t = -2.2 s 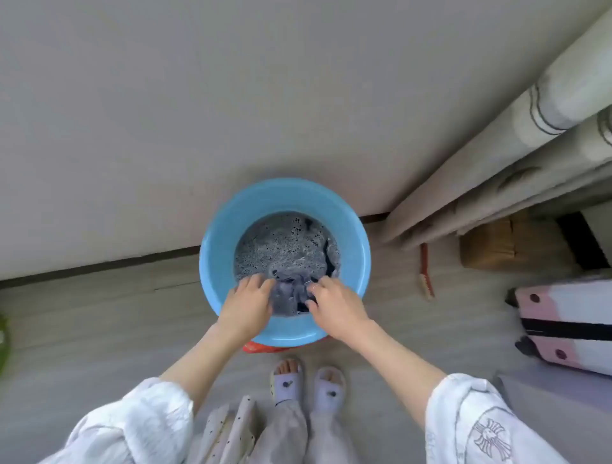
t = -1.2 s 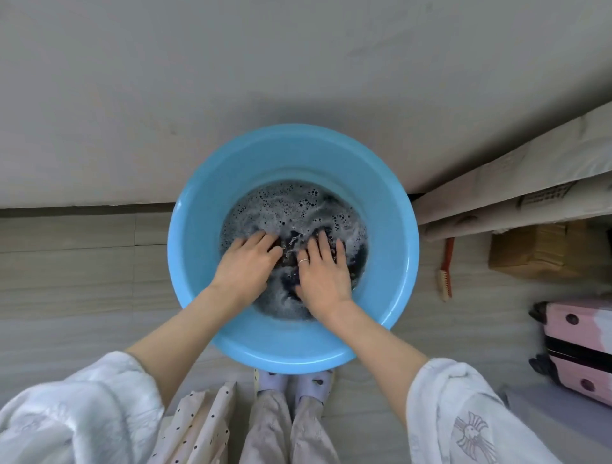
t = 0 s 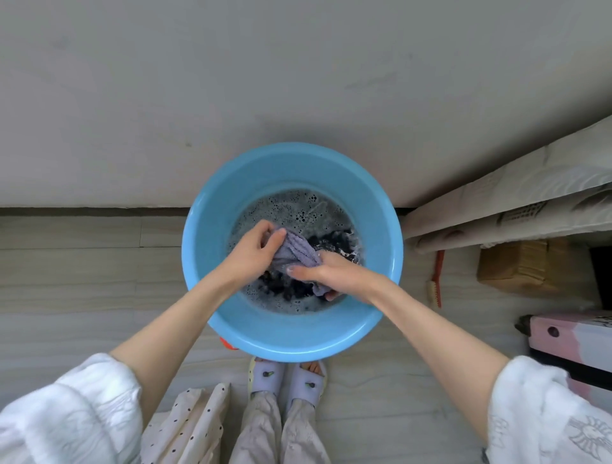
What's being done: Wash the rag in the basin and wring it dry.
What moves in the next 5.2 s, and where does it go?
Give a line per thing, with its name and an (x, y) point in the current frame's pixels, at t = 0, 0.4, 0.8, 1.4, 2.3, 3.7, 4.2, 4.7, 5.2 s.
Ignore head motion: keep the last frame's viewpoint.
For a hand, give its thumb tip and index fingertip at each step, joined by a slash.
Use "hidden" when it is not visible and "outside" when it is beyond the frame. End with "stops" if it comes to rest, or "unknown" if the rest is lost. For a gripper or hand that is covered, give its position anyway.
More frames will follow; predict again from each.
purple rag: (295, 254) (287, 255) (290, 247) (301, 264) (291, 249) (321, 244) (303, 247) (306, 256) (298, 250)
left hand: (285, 229)/(282, 240) (284, 234)/(275, 240) (266, 212)/(268, 229) (280, 252)/(304, 237) (294, 273)/(270, 270) (307, 234)/(316, 214) (277, 269)/(273, 246) (289, 261)/(281, 264) (296, 274)/(276, 267)
right hand: (286, 273)/(294, 277) (314, 249)/(300, 236) (291, 256)/(297, 254) (294, 259)/(296, 284) (304, 232)/(304, 227) unknown

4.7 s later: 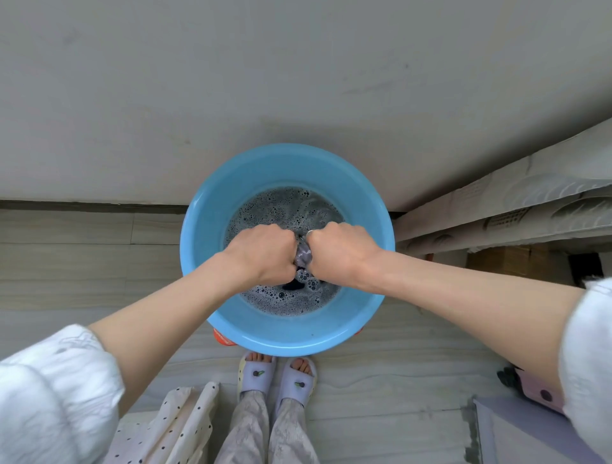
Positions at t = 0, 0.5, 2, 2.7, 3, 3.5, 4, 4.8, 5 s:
purple rag: (303, 253) (296, 246) (289, 233) (276, 235) (268, 242) (274, 241) (274, 231) outside hidden
left hand: (287, 257)/(279, 259) (293, 270)/(275, 261) (297, 176)/(313, 167) (266, 184)/(281, 177) (244, 213)/(254, 197) (248, 222)/(252, 212) (244, 187)/(256, 194) outside unknown
right hand: (301, 245)/(312, 246) (308, 223)/(299, 210) unknown

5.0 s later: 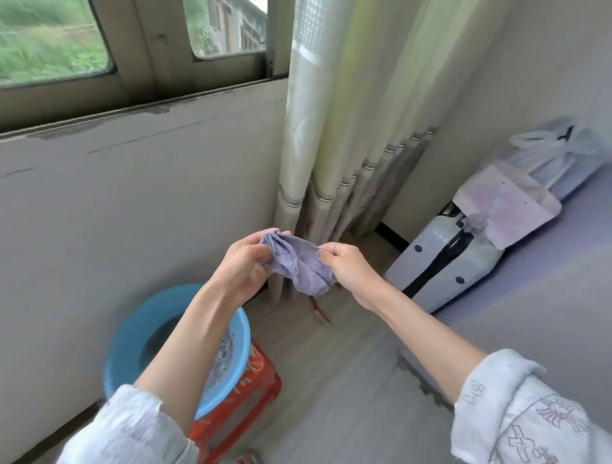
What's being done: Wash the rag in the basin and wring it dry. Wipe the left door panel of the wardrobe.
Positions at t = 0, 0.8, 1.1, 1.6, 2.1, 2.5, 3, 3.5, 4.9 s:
purple rag: (298, 262) outside outside outside outside outside outside outside hidden
left hand: (271, 261)/(285, 236) outside outside outside outside outside outside unknown
right hand: (319, 253)/(309, 258) outside outside outside outside outside outside outside unknown

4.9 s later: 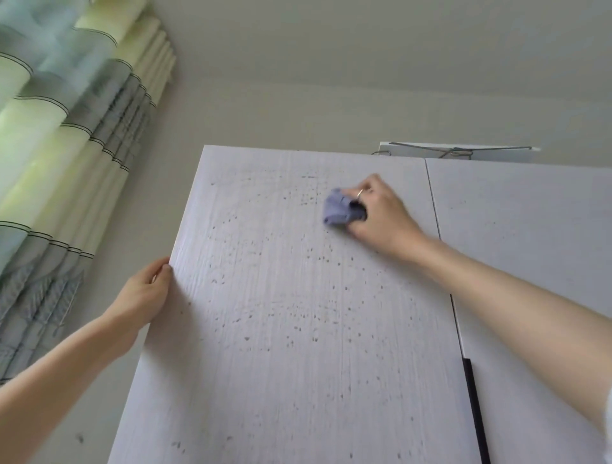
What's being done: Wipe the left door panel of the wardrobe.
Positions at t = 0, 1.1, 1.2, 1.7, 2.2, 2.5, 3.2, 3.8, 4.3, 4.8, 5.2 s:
purple rag: (341, 208) (262, 207) (297, 176) (267, 176) (222, 172) (208, 172) (258, 237) (332, 199) (381, 201) (398, 227) (397, 302)
left hand: (169, 263)/(181, 254) (170, 262)/(186, 255) (170, 262)/(185, 255) (170, 263)/(184, 253) (170, 263)/(187, 253) (169, 264)/(183, 252) (167, 266)/(182, 253) (165, 271)/(175, 259) (163, 274)/(167, 264) (163, 273)/(166, 264) (161, 283)/(166, 270)
right hand: (339, 214)/(342, 191) (278, 208)/(254, 185) (304, 180)/(291, 160) (279, 181)/(265, 158) (235, 170)/(213, 154) (219, 171)/(202, 150) (266, 248)/(254, 225) (339, 196)/(325, 176) (391, 201)/(378, 182) (409, 224)/(398, 214) (396, 304)/(400, 298)

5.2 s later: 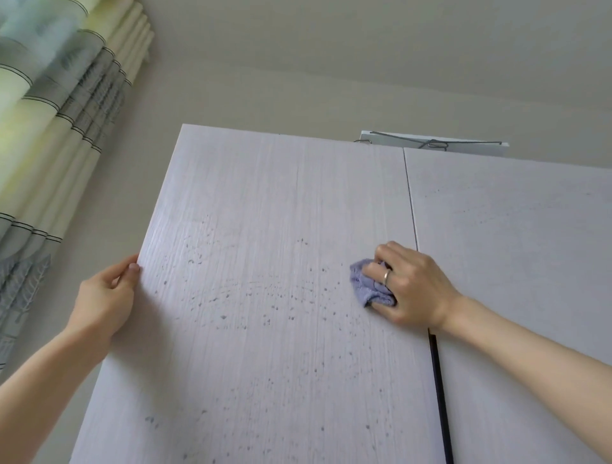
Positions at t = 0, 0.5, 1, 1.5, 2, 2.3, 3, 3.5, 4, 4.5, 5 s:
purple rag: (371, 283) (336, 280) (316, 232) (297, 205) (237, 200) (193, 229) (170, 229) (203, 262) (247, 267) (274, 298) (325, 318)
left hand: (135, 263)/(141, 251) (133, 277)/(137, 263) (131, 281)/(136, 265) (131, 280)/(145, 259) (130, 285)/(147, 261) (129, 285)/(146, 261) (102, 294)/(134, 300) (107, 326)/(129, 315) (108, 353)/(121, 322) (109, 351)/(116, 331) (108, 356)/(111, 335)
right hand: (370, 285)/(375, 279) (339, 303)/(329, 264) (333, 245)/(312, 214) (310, 208)/(302, 185) (246, 202)/(240, 175) (201, 230)/(194, 206) (186, 228)/(176, 213) (219, 276)/(206, 252) (254, 278)/(248, 252) (272, 311)/(273, 289) (336, 332)/(323, 311)

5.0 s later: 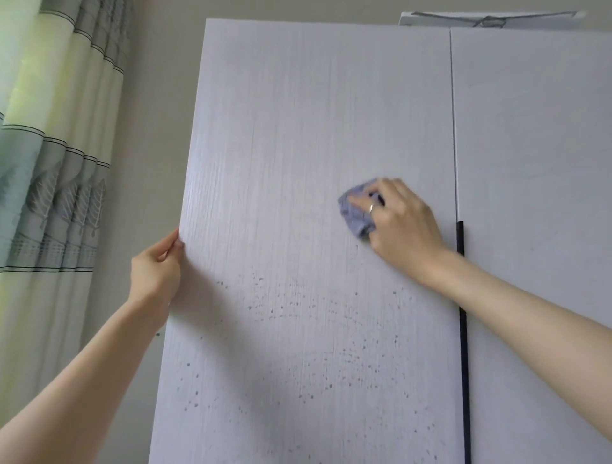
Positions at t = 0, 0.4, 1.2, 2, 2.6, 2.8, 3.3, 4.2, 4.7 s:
purple rag: (359, 209) (413, 164) (416, 184) (377, 218) (331, 140) (315, 248) (279, 112) (202, 255) (198, 327)
left hand: (180, 239)/(178, 226) (177, 241)/(174, 228) (176, 251)/(175, 238) (175, 259)/(175, 246) (175, 258)/(174, 245) (175, 261)/(174, 248) (174, 261)/(176, 248) (169, 287)/(187, 275) (139, 285)/(178, 285)
right hand: (369, 220)/(357, 203) (428, 163)/(411, 141) (419, 182)/(423, 167) (395, 226)/(375, 206) (325, 152)/(330, 129) (315, 266)/(306, 241) (279, 117)/(280, 87) (220, 275)/(200, 258) (228, 340)/(197, 332)

